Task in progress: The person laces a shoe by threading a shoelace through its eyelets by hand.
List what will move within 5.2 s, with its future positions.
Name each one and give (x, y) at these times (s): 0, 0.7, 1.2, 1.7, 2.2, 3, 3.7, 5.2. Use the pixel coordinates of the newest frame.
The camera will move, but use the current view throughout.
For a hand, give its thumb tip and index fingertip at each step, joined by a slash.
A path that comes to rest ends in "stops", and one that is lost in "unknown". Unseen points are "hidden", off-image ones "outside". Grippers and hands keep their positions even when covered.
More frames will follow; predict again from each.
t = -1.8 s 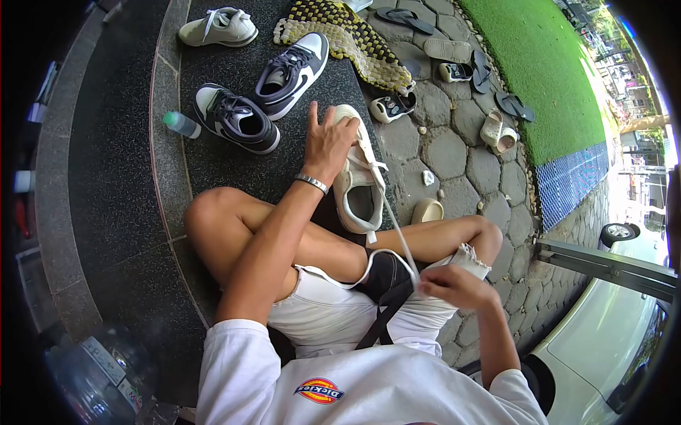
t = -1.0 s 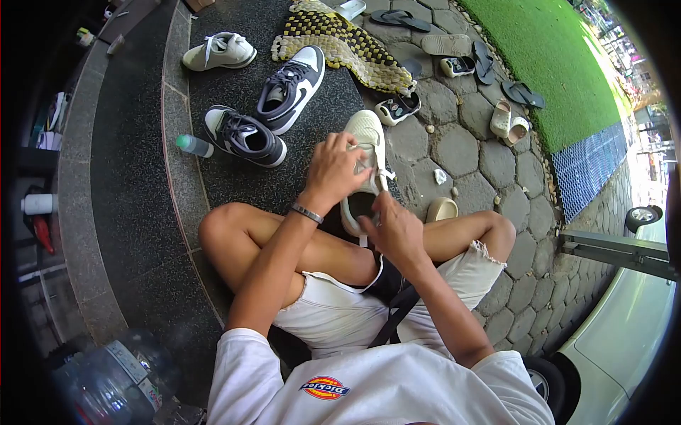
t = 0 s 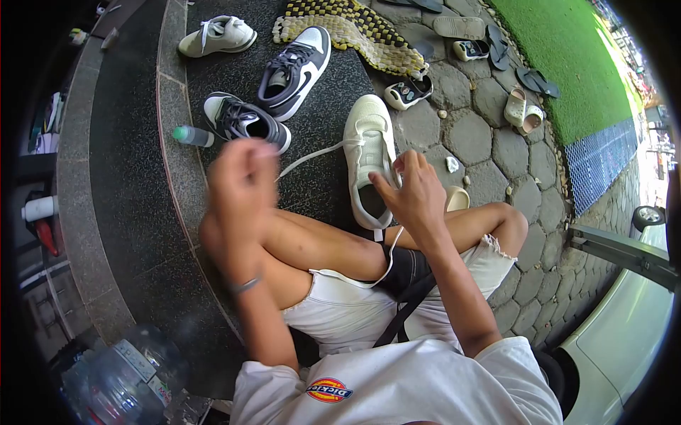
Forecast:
white sneaker: (370, 161) (372, 163) (376, 167) (372, 161) (365, 160) (358, 165) (389, 160) (382, 156)
white shoelace: (340, 147) (387, 176) (400, 192) (364, 152) (349, 139) (352, 143) (387, 135) (365, 149)
left hand: (279, 152)/(269, 155) (368, 144)/(338, 131) (371, 144)/(340, 131) (356, 152)/(348, 161) (342, 131)/(339, 125) (354, 139)/(352, 135) (359, 118)/(347, 107) (376, 158)/(357, 133)
right hand: (381, 175)/(404, 171) (393, 204)/(406, 218) (419, 256)/(435, 269) (373, 153)/(400, 120) (378, 157)/(396, 131) (380, 163)/(387, 163) (414, 168)/(420, 173) (398, 212)/(416, 194)

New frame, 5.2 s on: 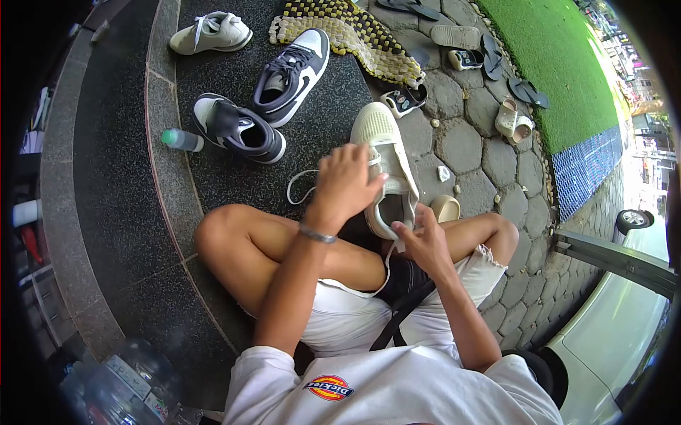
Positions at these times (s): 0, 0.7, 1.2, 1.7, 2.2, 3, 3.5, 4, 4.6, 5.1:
white shoelace: (367, 161) (354, 154) (354, 161) (404, 194) (387, 146) (389, 175) (348, 166) (348, 155) (395, 158) (392, 157)
left hand: (378, 172)/(358, 144) (292, 147)/(297, 138) (275, 173)/(270, 162) (393, 150)/(390, 144) (371, 131)/(375, 139) (398, 200)/(381, 210) (278, 183)/(267, 202) (232, 157)/(227, 178) (199, 178)/(197, 179) (399, 146)/(401, 142)
right hand: (398, 225)/(414, 206) (437, 249)/(428, 257) (378, 275)/(387, 276) (440, 198)/(459, 176) (387, 162)/(408, 145) (387, 155)/(395, 142) (384, 153)/(394, 141) (395, 158)/(401, 155) (573, 298)/(565, 293) (400, 156)/(423, 143)

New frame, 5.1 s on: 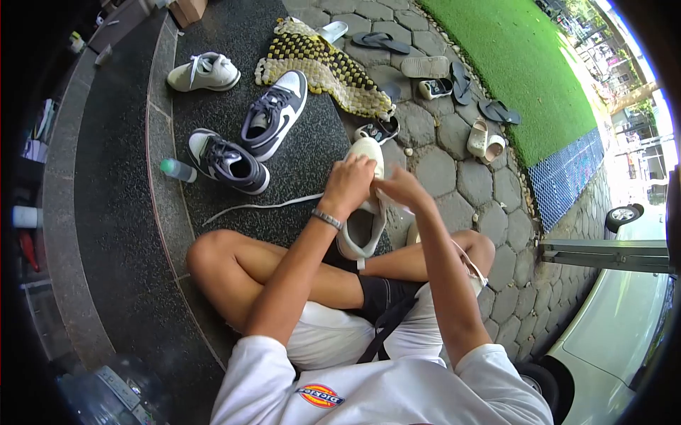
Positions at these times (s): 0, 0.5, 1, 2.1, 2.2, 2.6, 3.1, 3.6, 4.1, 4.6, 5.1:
white sneaker: (363, 199) (362, 200) (362, 200) (361, 197) (362, 195) (362, 194) (364, 195) (353, 193) (338, 199) (324, 202) (329, 201)
white shoelace: (362, 183) (357, 170) (356, 183) (347, 182) (365, 176) (368, 178) (371, 180) (337, 178) (317, 181) (316, 197) (312, 196)
left hand: (368, 172)/(370, 169) (343, 147)/(346, 156) (349, 194)/(338, 204) (335, 188)/(328, 174) (360, 181)/(353, 167) (360, 181)/(350, 167) (361, 175)/(350, 168) (332, 171)/(324, 181) (317, 172)/(312, 174) (318, 181)/(311, 188) (307, 183)/(297, 193)
right hand: (370, 181)/(392, 169) (366, 187)/(369, 178) (366, 188)/(370, 191) (373, 176)/(382, 160) (377, 174)/(383, 162) (380, 175)/(377, 171) (382, 169)/(387, 172) (360, 197)/(379, 186) (373, 210)/(361, 195) (365, 221)/(355, 199) (368, 218)/(362, 201)

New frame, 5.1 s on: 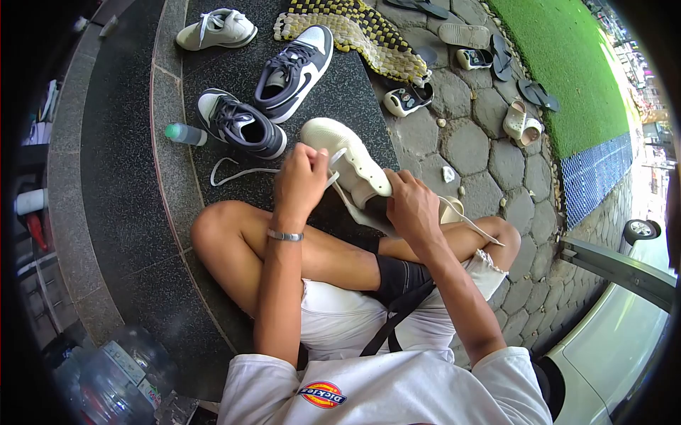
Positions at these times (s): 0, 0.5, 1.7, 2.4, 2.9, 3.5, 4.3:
white sneaker: (352, 175) (377, 169) (396, 206) (396, 206) (396, 206) (386, 168) (383, 167)
white shoelace: (333, 165) (346, 167) (413, 292) (441, 390) (381, 203) (383, 157) (382, 147)
left hand: (328, 152)/(316, 162) (331, 175)/(322, 197) unknown
right hand: (395, 196)/(390, 177) (411, 194)/(415, 191) (654, 257)/(622, 269) unknown

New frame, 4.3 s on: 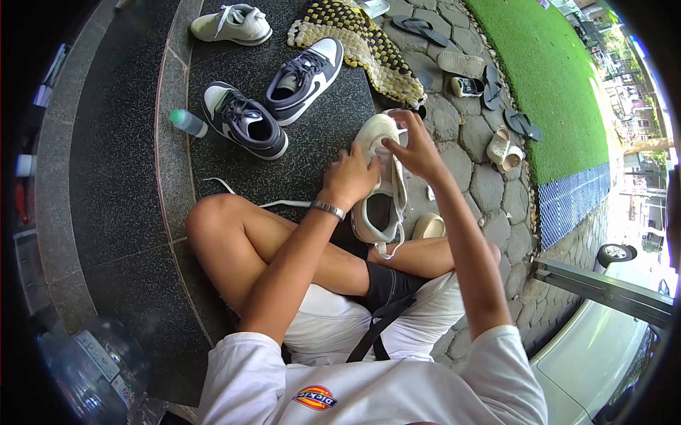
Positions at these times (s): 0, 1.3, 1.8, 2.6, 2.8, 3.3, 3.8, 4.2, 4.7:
white sneaker: (379, 178) (368, 189) (368, 189) (374, 196) (370, 188) (369, 185) (371, 185) (372, 187) (375, 193)
white shoelace: (381, 159) (342, 175) (436, 367) (378, 167) (374, 160) (367, 158) (392, 197) (402, 217) (411, 197)
left hand: (379, 163)/(357, 156) (322, 186)/(295, 195) unknown
right hand: (384, 140)/(394, 116) (485, 246)/(480, 256) unknown

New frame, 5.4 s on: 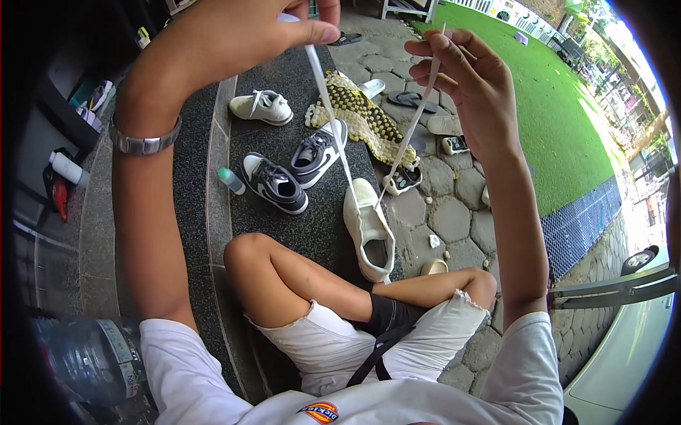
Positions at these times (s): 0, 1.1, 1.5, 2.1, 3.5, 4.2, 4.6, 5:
white shoelace: (364, 202) (360, 217) (359, 210) (385, 233) (392, 220) (378, 211) (384, 204) (368, 202)
left hand: (335, 35)/(313, 28) (361, 233)/(354, 242) (362, 231)/(346, 241) (373, 216)/(371, 219) (364, 213)/(356, 194) (321, 112)/(293, 104) outside (246, 120)/(236, 106)
right hand: (440, 41)/(421, 40) (363, 198)/(363, 193) (369, 222)/(371, 219) (404, 261)/(409, 278) (565, 247)/(549, 259) (504, 86)/(478, 71) (448, 22)/(425, 19) (425, 263)/(405, 257)

